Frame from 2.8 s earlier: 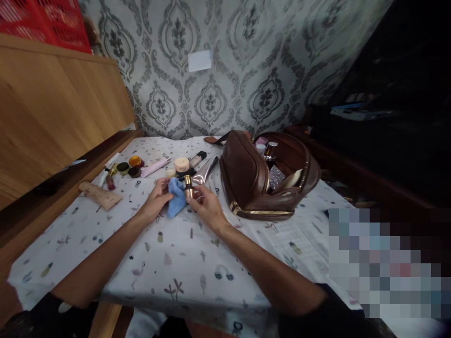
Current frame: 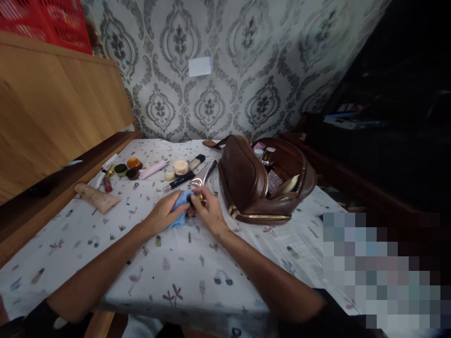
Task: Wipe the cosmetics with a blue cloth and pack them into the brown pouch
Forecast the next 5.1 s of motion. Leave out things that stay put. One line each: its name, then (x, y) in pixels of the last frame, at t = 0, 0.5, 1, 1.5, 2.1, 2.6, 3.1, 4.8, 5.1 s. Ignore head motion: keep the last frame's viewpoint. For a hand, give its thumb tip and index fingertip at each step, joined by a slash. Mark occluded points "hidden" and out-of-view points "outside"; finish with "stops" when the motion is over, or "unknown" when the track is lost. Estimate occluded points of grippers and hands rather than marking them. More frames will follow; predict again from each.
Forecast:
left hand: (189, 203)/(188, 202) (186, 199)/(184, 206) (178, 189)/(173, 208) (188, 204)/(185, 201) (182, 196)/(179, 209) (184, 198)/(181, 199) (183, 197)/(179, 207) (179, 192)/(175, 198) (178, 190)/(181, 188)
right hand: (188, 195)/(191, 194) (187, 193)/(192, 195) (186, 196)/(189, 190) (187, 194)/(196, 201) (184, 196)/(187, 191) (187, 193)/(195, 199) (183, 197)/(187, 197) (183, 198)/(186, 197) (179, 202)/(183, 207)

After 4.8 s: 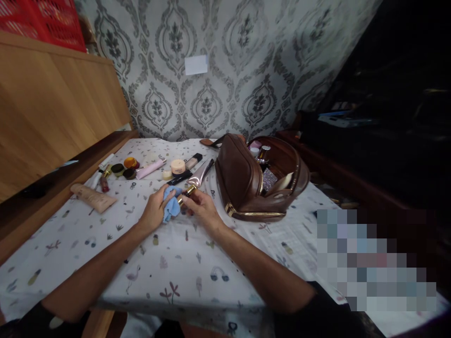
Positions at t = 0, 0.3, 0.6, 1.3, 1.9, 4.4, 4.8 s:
blue cloth: (171, 204) (172, 208) (172, 212) (168, 203) (255, 224) stops
small dark bottle with gold cap: (185, 196) (184, 201) (181, 209) (179, 196) (300, 142) hidden hidden
left hand: (176, 191)/(172, 197) (174, 189)/(178, 187) (179, 194)/(180, 199) (167, 181)/(169, 187) (248, 222)/(273, 190) (238, 217)/(268, 195) (235, 221)/(266, 197)
right hand: (179, 197)/(182, 196) (175, 201)/(180, 206) (174, 209)/(178, 213) (172, 206)/(181, 202) (297, 152)/(295, 149) (269, 179)/(262, 180) (269, 179)/(264, 183)

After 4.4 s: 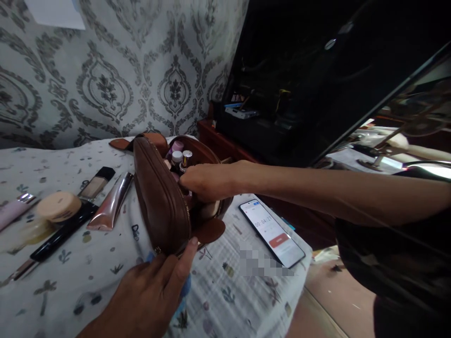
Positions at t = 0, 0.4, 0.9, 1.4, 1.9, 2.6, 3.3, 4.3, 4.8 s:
blue cloth: (183, 289) (182, 289) (182, 292) (181, 283) (178, 290) (129, 324) (48, 282) outside (1, 257)
left hand: (166, 273)/(193, 241) (164, 277)/(192, 242) (164, 278)/(191, 243) (162, 280)/(190, 236) (162, 289)/(188, 245) (123, 304)/(139, 263) (30, 256)/(47, 237) outside outside
right hand: (194, 197)/(187, 197) (193, 197)/(189, 202) (214, 202)/(219, 203) (215, 192)/(226, 206) (216, 195)/(217, 189) (211, 194)/(202, 188) (69, 301)/(58, 309) (61, 300)/(58, 302) (65, 297)/(56, 305)

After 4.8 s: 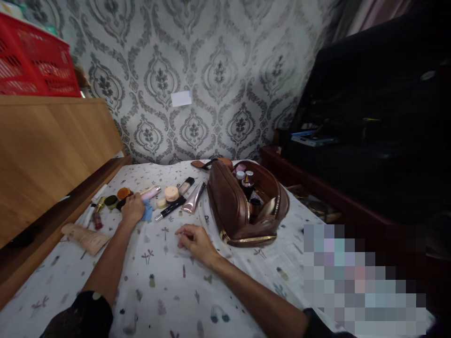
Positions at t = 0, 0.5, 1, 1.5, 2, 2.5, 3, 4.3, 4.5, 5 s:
blue cloth: (147, 212) (146, 212) (144, 212) (153, 213) (182, 238) (171, 234) (178, 246) (171, 231) (178, 225) (179, 240)
slim cream cosmetic tube: hidden hidden (142, 193) (153, 191) (203, 212) (204, 215) (198, 217) (195, 218) (194, 218) (194, 214)
left hand: (138, 201)/(140, 198) (138, 202)/(139, 198) (134, 201)/(135, 196) (149, 200)/(149, 196) (183, 228)/(185, 221) (165, 217)/(170, 214) (180, 230)/(177, 232) (164, 215)/(166, 214) (181, 231)/(181, 213) (187, 235)/(179, 234)
right hand: (178, 236)/(173, 239) (177, 238)/(174, 238) (178, 238)/(174, 238) (175, 231)/(173, 231) (189, 216)/(183, 216) (189, 215)/(187, 220) (189, 219)/(188, 223) (188, 216)/(187, 221) (186, 218)/(187, 227) (187, 219)/(185, 220)

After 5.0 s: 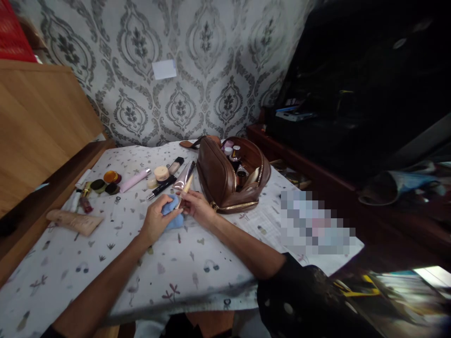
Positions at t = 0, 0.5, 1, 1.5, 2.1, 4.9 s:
blue cloth: (173, 212) (167, 213) (171, 217) (168, 215) (165, 217) hidden
slim cream cosmetic tube: (186, 188) (176, 189) (171, 190) (168, 192) (163, 193) (174, 191)
left hand: (181, 207)/(173, 208) (168, 196)/(167, 199) (177, 203)/(169, 200) (173, 201)/(166, 194) (172, 198)/(167, 194) unknown
right hand: (180, 192)/(178, 195) (172, 205)/(174, 195) (176, 214)/(170, 195) (169, 211)/(172, 192) (170, 218)/(174, 213) (174, 199)/(179, 199)

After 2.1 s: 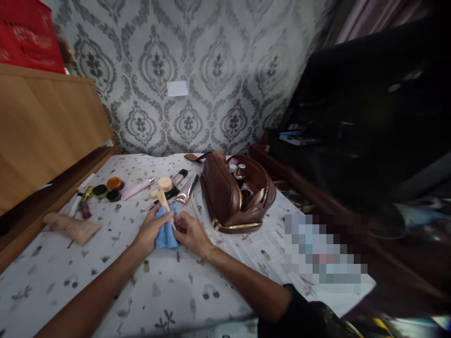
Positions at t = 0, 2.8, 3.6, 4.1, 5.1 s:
blue cloth: (166, 231) hidden (143, 215) (136, 215) (153, 218)
slim cream cosmetic tube: (166, 205) (175, 204) (156, 221) (154, 223) (263, 154)
right hand: (170, 232)/(175, 227) (178, 213)/(181, 212) (163, 236)/(171, 230) (163, 237)/(172, 233) (281, 152)/(283, 155)

